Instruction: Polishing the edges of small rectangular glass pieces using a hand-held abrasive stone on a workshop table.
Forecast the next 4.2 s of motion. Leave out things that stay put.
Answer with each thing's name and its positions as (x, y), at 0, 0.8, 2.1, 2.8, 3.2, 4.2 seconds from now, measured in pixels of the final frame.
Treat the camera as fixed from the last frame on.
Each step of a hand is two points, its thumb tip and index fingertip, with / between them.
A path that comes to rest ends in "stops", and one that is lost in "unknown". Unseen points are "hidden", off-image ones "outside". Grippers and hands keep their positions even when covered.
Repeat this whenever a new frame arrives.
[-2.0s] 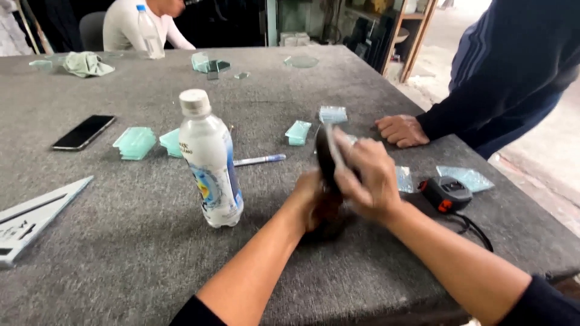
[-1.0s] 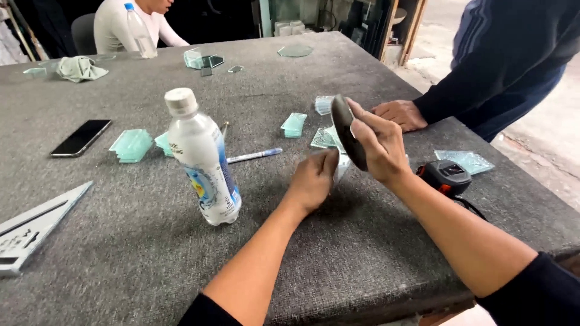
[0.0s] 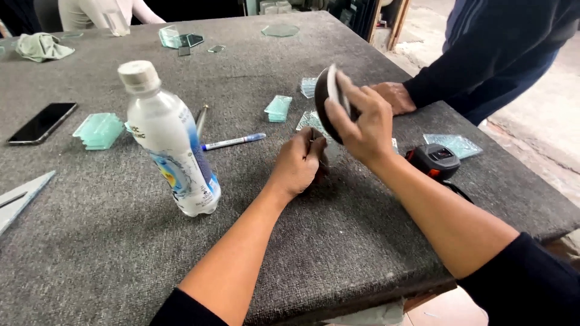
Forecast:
round dark abrasive disc: (332, 103) (342, 115) (319, 130) (318, 122) (312, 122) (314, 135)
small rectangular glass piece: (323, 154) (310, 144) (284, 133) (289, 135) stops
left hand: (324, 138)/(327, 148) (304, 128)/(318, 140) (287, 121)/(278, 119) (294, 127)/(288, 127) (294, 132)/(292, 133) (300, 130)/(302, 126)
right hand: (328, 106)/(336, 75) (349, 110)/(341, 79) (320, 141)/(321, 101) (317, 131)/(322, 99) (307, 135)/(313, 100) (312, 146)/(314, 113)

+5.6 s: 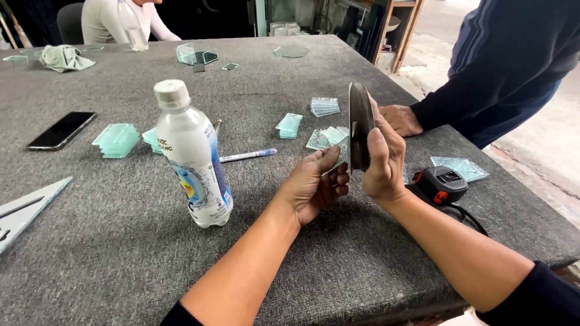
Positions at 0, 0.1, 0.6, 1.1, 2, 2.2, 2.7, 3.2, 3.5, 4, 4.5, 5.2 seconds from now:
round dark abrasive disc: (359, 127) (353, 133) (362, 131) (370, 122) (333, 134) (332, 140) (338, 135) (340, 138) (359, 125) (343, 142) (316, 157) (343, 139)
small rectangular glass piece: (339, 156) (335, 153) (339, 161) (315, 157) (314, 160) (311, 161) (309, 158) (304, 160) (301, 151) (291, 166) (294, 166) (300, 167)
left hand: (338, 147)/(339, 152) (334, 142)/(334, 151) (340, 149)/(335, 163) (329, 159)/(317, 160) (327, 160)/(324, 166) (323, 161)/(316, 170) (316, 163)/(311, 166) (311, 167)/(310, 168) (303, 152)/(306, 144) (297, 144)/(297, 149) (308, 150)/(317, 162) (316, 148)/(310, 159)
right hand: (374, 130)/(364, 92) (370, 138)/(357, 99) (371, 141)/(348, 110) (372, 119)/(376, 89) (345, 134)/(344, 103) (347, 139)/(342, 111) (351, 130)/(345, 106) (351, 137)/(342, 111) (370, 115)/(367, 100) (338, 143)/(341, 122) (325, 167)/(316, 130) (351, 140)/(345, 108)

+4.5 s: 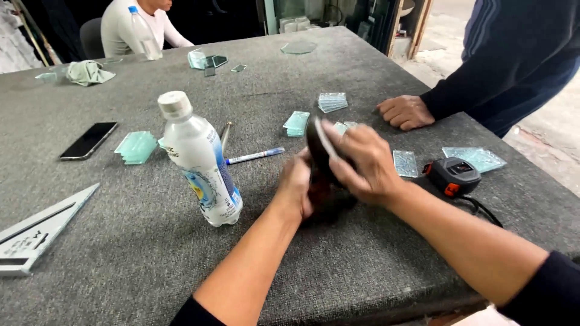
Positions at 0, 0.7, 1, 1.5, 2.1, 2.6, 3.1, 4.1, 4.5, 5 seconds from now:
round dark abrasive disc: (323, 152) (349, 133) (342, 140) (341, 143) (343, 134) (343, 130) (340, 136) (338, 146) (361, 133) (345, 138)
small rectangular glass piece: (304, 162) (308, 163) (311, 147) (327, 152) (328, 164) (329, 158) (321, 166) (326, 153) (328, 148) (321, 146)
left hand: (316, 145)/(325, 156) (324, 143)/(318, 154) (330, 155)/(317, 146) (351, 159)/(333, 155) (339, 169)/(344, 162) (334, 166)/(339, 164) (334, 158)/(336, 159) (311, 156)/(322, 156) (327, 151)/(333, 151) (310, 153)/(319, 153)
right hand: (332, 161)/(322, 126) (356, 133)/(350, 102) (351, 144)/(342, 112) (353, 142)/(344, 111) (345, 139)/(346, 106) (352, 125)/(351, 99) (348, 131)/(349, 102) (338, 135)/(329, 115) (360, 127)/(362, 107) (344, 130)/(345, 108)

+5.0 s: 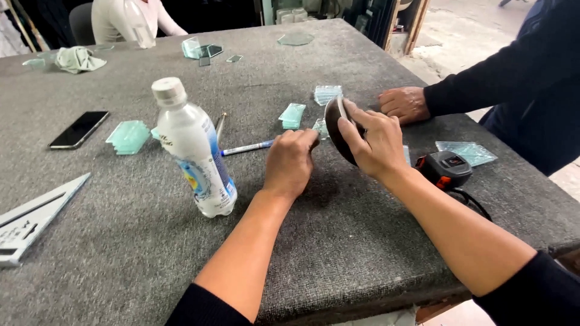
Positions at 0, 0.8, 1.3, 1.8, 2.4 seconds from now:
round dark abrasive disc: (341, 129) (357, 121) (326, 124) (333, 120) (353, 113)
small rectangular glass piece: (316, 138) (304, 139) (318, 163) (321, 161) (307, 142)
left hand: (305, 145)/(315, 145) (300, 129)/(310, 142) (324, 144)/(324, 165) (328, 140)/(323, 163) (325, 138)/(318, 146)
right hand: (340, 122)/(341, 99) (362, 114)/(359, 87) (330, 135)/(332, 98) (339, 128)/(344, 92) (360, 113)/(362, 81)

